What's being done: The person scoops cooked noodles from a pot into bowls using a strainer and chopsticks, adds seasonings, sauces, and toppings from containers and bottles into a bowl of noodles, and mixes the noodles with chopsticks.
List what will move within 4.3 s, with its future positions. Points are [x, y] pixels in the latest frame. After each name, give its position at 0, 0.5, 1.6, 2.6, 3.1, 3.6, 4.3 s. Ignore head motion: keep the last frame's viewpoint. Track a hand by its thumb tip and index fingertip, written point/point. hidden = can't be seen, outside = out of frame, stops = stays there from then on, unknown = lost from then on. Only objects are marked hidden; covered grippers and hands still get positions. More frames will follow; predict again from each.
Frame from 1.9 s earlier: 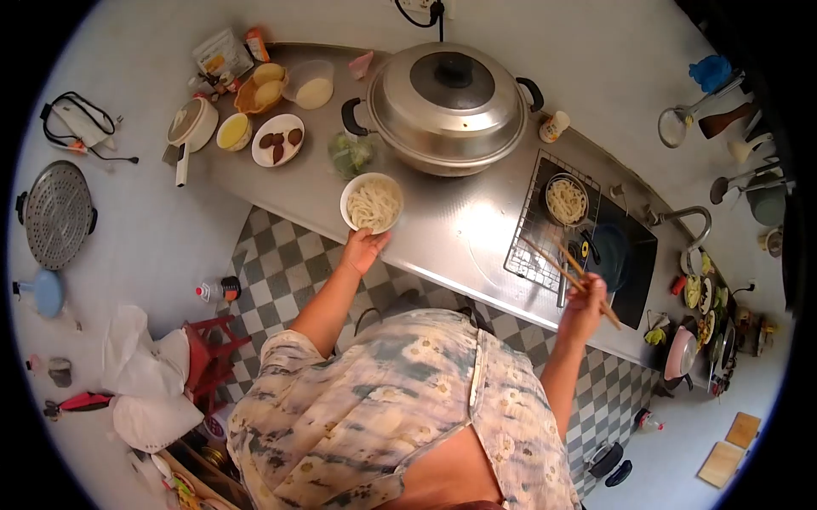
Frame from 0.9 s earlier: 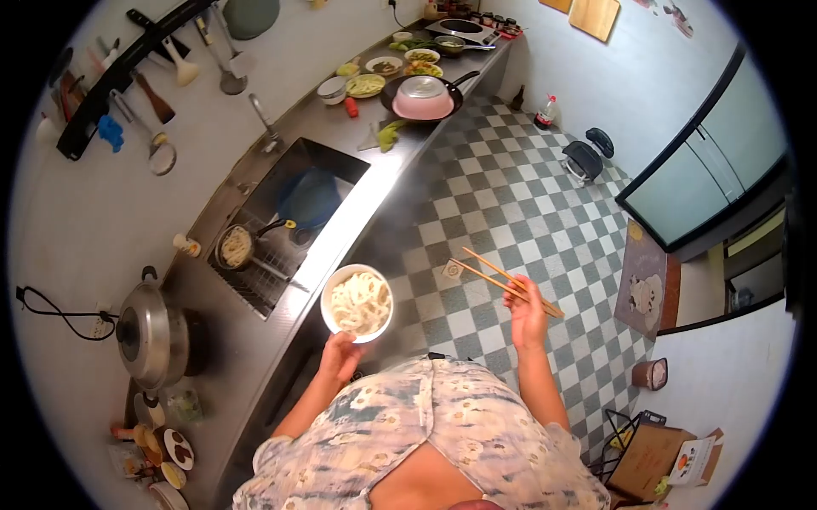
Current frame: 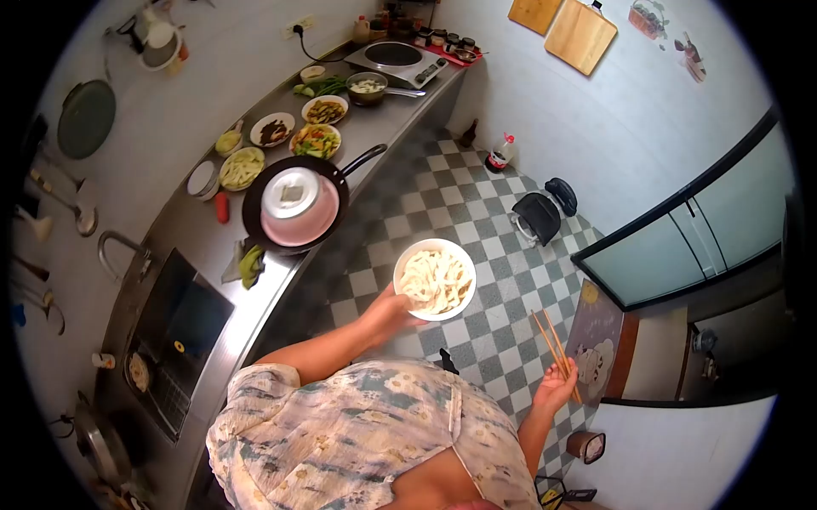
white bowl of noodles: [434, 279] [471, 161] [438, 48] [436, 44] [434, 37] [433, 31] [436, 31]
pair of wooden chopsticks: [557, 353] [584, 173] [458, 26] [438, 41] [443, 45] [460, 23] [465, 15]
small white plastic spoon: hidden hidden hidden [424, 38] [426, 39] [437, 17] [448, 18]
left hand: [414, 306]/[420, 276] [471, 180]/[461, 168] [446, 52]/[430, 52] [448, 45]/[435, 48] [446, 39]/[431, 42] stops
right hand: [577, 368]/[570, 358] [599, 176]/[591, 174] [458, 29]/[459, 33] [426, 36]/[427, 38] [430, 39]/[430, 40] [449, 18]/[448, 19] [459, 16]/[458, 18]

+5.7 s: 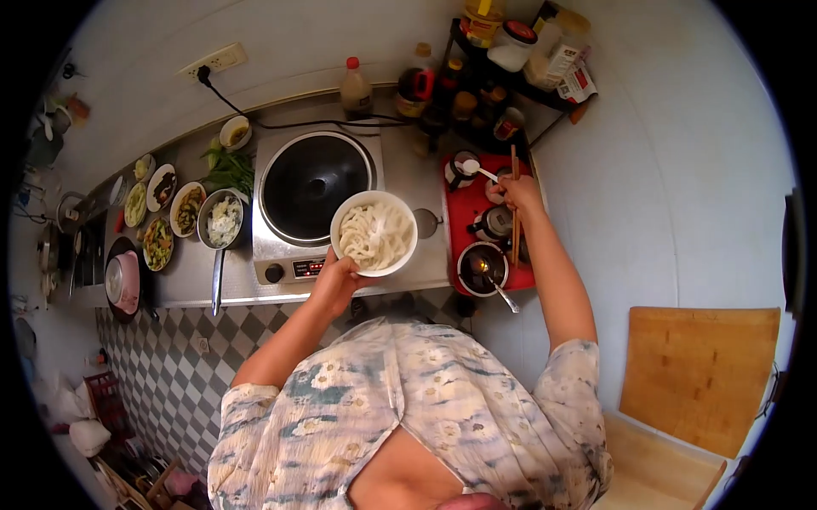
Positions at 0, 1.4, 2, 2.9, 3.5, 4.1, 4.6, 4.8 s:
white bowl of noodles: [374, 233] [334, 287] [340, 289] [349, 261] [338, 262] [340, 257] [348, 254] [352, 254]
pair of wooden chopsticks: [516, 204] [524, 299] [517, 173] [547, 159] [533, 188] [526, 187] [528, 205] [525, 216]
round metal jar lid: [509, 180] [509, 180] [508, 181] [546, 173] stops
small white plastic spoon: [481, 171] [460, 173] stops
left hand: [357, 268]/[353, 235] [309, 319]/[317, 284] [335, 331]/[329, 297] [338, 302]/[337, 272] [327, 302]/[326, 273] [328, 296]/[327, 268] [334, 293]/[335, 264] [336, 294]/[338, 264]
right hand: [498, 178]/[496, 181] [512, 302]/[512, 302] [502, 181]/[518, 167] [537, 170]/[546, 164] [519, 181]/[525, 178] [512, 181]/[523, 185] [514, 188]/[523, 194] [517, 189]/[525, 195]

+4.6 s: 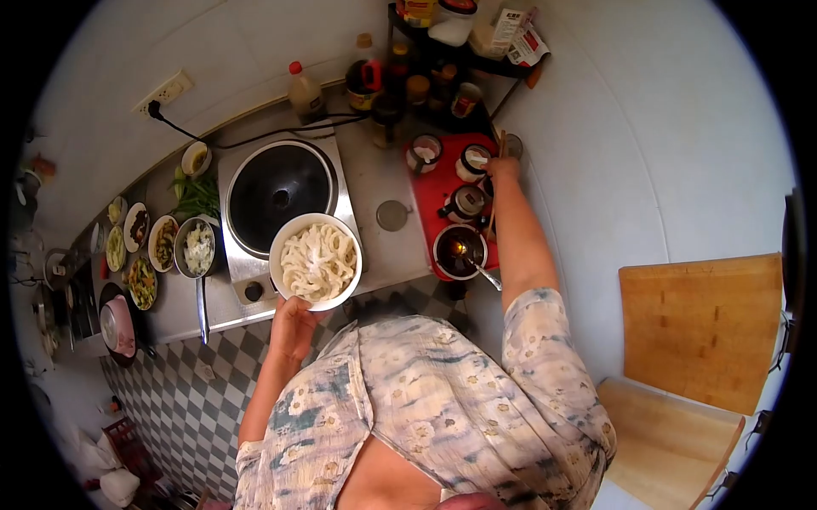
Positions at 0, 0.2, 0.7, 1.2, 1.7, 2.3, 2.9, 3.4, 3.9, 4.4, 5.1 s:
white bowl of noodles: [315, 261] [318, 262] [341, 241] [383, 224] [380, 228] [367, 237] [313, 261] [279, 277] [266, 282] [260, 291] [246, 287]
pair of wooden chopsticks: [498, 178] [496, 191] [502, 198] [482, 218] [460, 227] [518, 167] [522, 150] [431, 216] [432, 193] [437, 136] [345, 112]
round metal jar lid: [392, 215] [392, 215] [392, 215] [392, 215] [392, 215] [392, 215] [392, 215] [389, 214] [390, 187] [420, 149] hidden
round metal jar lid: [511, 147] [511, 147] [511, 147] [511, 147] [511, 147] [511, 147] [511, 147] [478, 156] stops
small white plastic spoon: [483, 161] [483, 159] [491, 154] [426, 202] [416, 214] [488, 159] [476, 159] hidden hidden hidden hidden
left hand: [307, 304]/[305, 274] [309, 304]/[308, 273] [328, 283]/[325, 246] [362, 261]/[356, 227] [360, 263]/[353, 229] [349, 274]/[343, 238] [304, 303]/[295, 267] [276, 320]/[273, 292] [266, 328]/[260, 298] [264, 332]/[252, 304] [252, 330]/[240, 304]
right hand: [481, 164]/[491, 168] [483, 165]/[492, 169] [503, 162]/[501, 168] [456, 205]/[452, 206] [441, 222]/[440, 215] [504, 161]/[505, 164] [516, 153]/[529, 145] [396, 227]/[386, 204] [389, 205]/[397, 168] [416, 155]/[429, 129] [320, 97]/[320, 98]

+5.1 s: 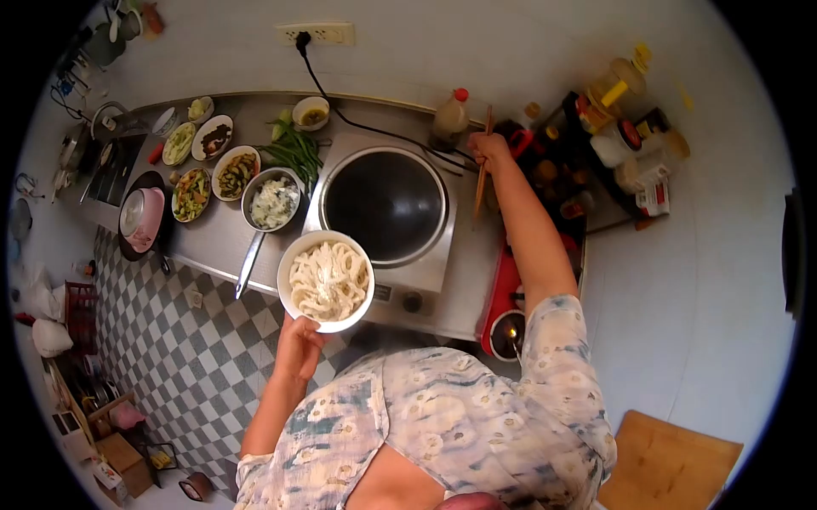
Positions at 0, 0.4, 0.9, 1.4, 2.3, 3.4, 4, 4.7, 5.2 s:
white bowl of noodles: [325, 280] [294, 279] [314, 265] [380, 289] [410, 298] [419, 295] [424, 295] [423, 302] [415, 297]
pair of wooden chopsticks: [484, 164] [463, 139] [517, 111] [492, 286] [499, 309] [509, 305] [489, 319] [489, 322] [499, 316]
plastic sauce jug with red cap: [451, 121] [447, 117] [461, 104] [470, 327] [498, 349] [506, 348] [490, 361] [491, 365] [496, 357]
left hand: [314, 326]/[307, 291] [285, 322]/[277, 288] [300, 308]/[291, 272] [358, 330]/[352, 287] [386, 336]/[381, 295] [396, 332]/[390, 292] [401, 332]/[396, 291] [401, 335]/[395, 302] [394, 334]/[387, 294]
right hand: [470, 138]/[469, 137] [453, 106]/[454, 111] [490, 81]/[492, 97] [472, 296]/[490, 297] [480, 322]/[487, 315] [486, 317]/[492, 314] [462, 336]/[467, 327] [459, 337]/[465, 331] [471, 328]/[478, 324]

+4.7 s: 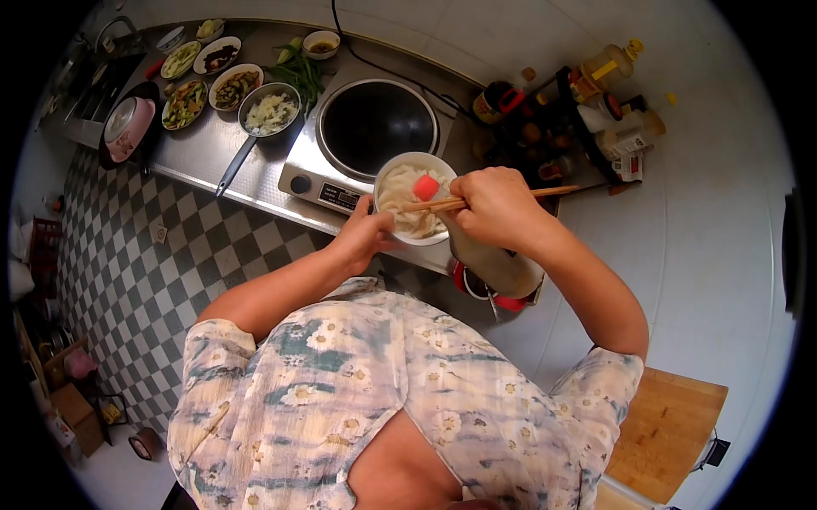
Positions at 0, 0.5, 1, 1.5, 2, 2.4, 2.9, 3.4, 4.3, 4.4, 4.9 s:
white bowl of noodles: [417, 198] [410, 192] [413, 182] [382, 152] [285, 167] [281, 161] [405, 207] [427, 257] [438, 294] stops
pair of wooden chopsticks: [490, 199] [499, 195] [505, 180] [540, 69] [461, 42] [469, 60] [512, 278] [499, 333] [508, 333] stops
plastic sauce jug with red cap: [488, 249] [492, 242] [497, 224] [494, 90] [444, 53] [444, 64] stops
left hand: [393, 225]/[388, 199] [386, 222]/[380, 191] [388, 211]/[387, 185] [354, 180]/[355, 153] [265, 200]/[262, 174] [258, 193]/[258, 167] [375, 225]/[389, 204] [406, 275]/[412, 251] [418, 303]/[422, 284] stops
right hand: [461, 210]/[465, 209] [473, 204]/[479, 204] [479, 187]/[490, 187] [515, 63]/[519, 80] [451, 44]/[458, 48] [460, 61]/[466, 63] [503, 267]/[499, 271] [504, 314]/[503, 315] [502, 321]/[507, 307] stops

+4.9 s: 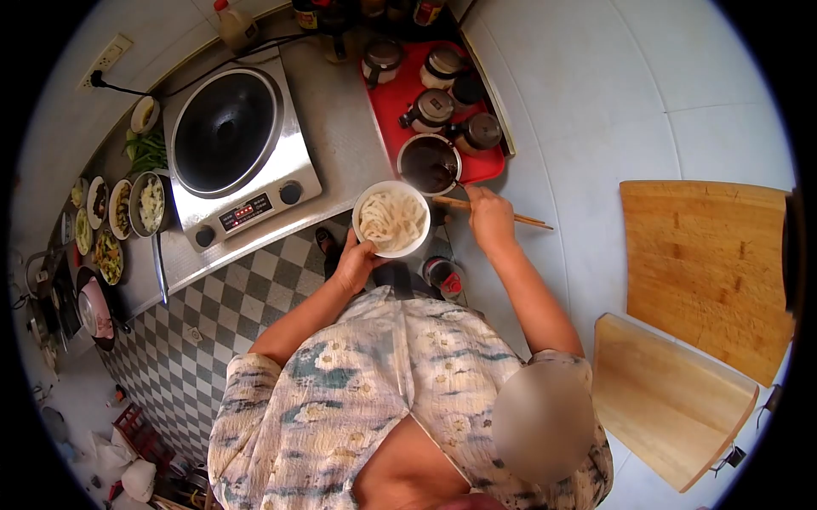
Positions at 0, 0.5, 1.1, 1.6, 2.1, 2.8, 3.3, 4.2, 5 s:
white bowl of noodles: [391, 219] [390, 217] [390, 217] [382, 212] [380, 208] [384, 212] [386, 212] [378, 204] [376, 207]
pair of wooden chopsticks: [493, 212] [499, 204] [484, 223] [488, 218] [485, 254] [490, 201] [486, 221] [484, 248] [492, 215]
metal spoon: [457, 181] [456, 175] [446, 190] [456, 184] [419, 216] [456, 167] [444, 188] [421, 211] [457, 175]
left hand: [375, 249]/[370, 220] [374, 247]/[370, 219] [374, 246]/[369, 218] [366, 240]/[363, 217] [365, 240]/[359, 210] [367, 243]/[361, 212] [369, 242]/[364, 213] [363, 237]/[358, 206] [360, 241]/[354, 208]
right hand: [475, 208]/[470, 189] [482, 193]/[477, 179] [468, 198]/[462, 194] [475, 194]/[469, 189] [469, 241]/[458, 228] [479, 191]/[477, 177] [468, 195]/[461, 194] [469, 237]/[459, 220] [480, 185]/[475, 181]

